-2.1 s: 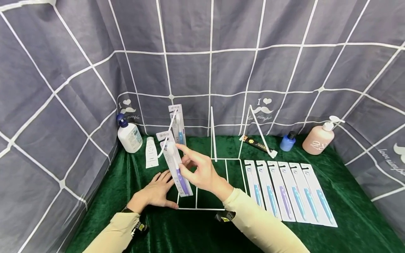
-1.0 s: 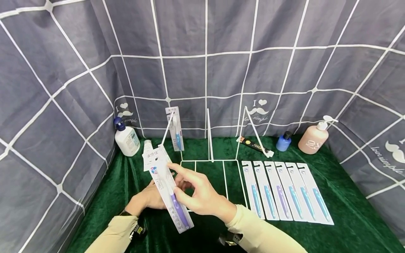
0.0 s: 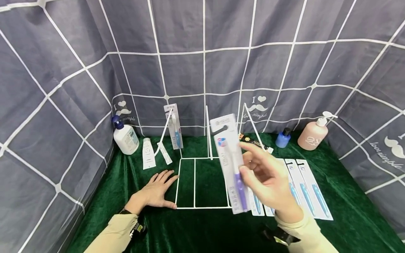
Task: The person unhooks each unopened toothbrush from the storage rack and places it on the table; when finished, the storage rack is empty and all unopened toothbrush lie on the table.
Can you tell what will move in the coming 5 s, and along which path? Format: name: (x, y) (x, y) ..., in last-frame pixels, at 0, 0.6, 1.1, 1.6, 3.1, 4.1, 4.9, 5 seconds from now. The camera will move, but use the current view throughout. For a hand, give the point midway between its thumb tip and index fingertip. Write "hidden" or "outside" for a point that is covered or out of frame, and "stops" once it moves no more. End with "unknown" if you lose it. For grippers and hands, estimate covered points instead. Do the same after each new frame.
packaged purple toothbrush: (232, 166) (290, 157) (313, 165) (321, 172) (327, 186) stops
right hand: (243, 158) (305, 153) (325, 158) (329, 160) (331, 177) (331, 179) (321, 167) (317, 164)

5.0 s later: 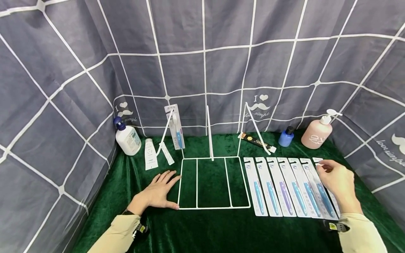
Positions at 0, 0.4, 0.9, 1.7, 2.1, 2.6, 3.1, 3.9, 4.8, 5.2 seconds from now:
packaged blue toothbrush: (175, 127) (175, 127) (175, 127) (175, 127) (175, 127) (175, 127) (175, 127) (175, 129) (176, 137) (176, 142)
right hand: (322, 163) (297, 158) (263, 153) (221, 142) (206, 138) (192, 131) (185, 128) (180, 131) (183, 133) (182, 138)

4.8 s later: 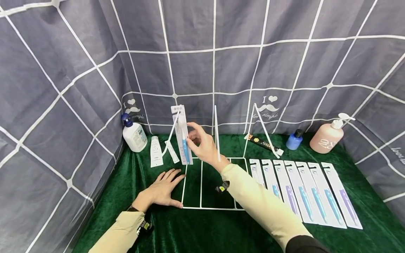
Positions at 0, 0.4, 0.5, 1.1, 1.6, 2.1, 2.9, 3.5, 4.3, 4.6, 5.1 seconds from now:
packaged blue toothbrush: (182, 136) (182, 142) (182, 143) (180, 155) (178, 164) (175, 176) (172, 188) (178, 188) (254, 167) (283, 163) (318, 159)
right hand: (190, 132) (189, 137) (189, 139) (186, 151) (185, 161) (182, 172) (179, 183) (188, 185) (268, 170) (298, 167) (335, 163)

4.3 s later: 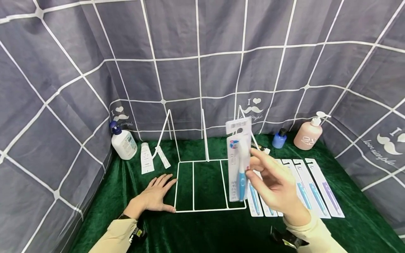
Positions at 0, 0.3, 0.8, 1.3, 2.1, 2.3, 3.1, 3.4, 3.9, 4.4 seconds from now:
packaged blue toothbrush: (239, 160) (265, 155) (297, 151) (320, 155) (335, 164) (336, 167) (341, 180) (341, 182) (340, 184) hidden
right hand: (252, 163) (278, 159) (312, 155) (333, 154) (343, 159) (343, 161) (346, 172) (345, 174) (345, 177) unknown

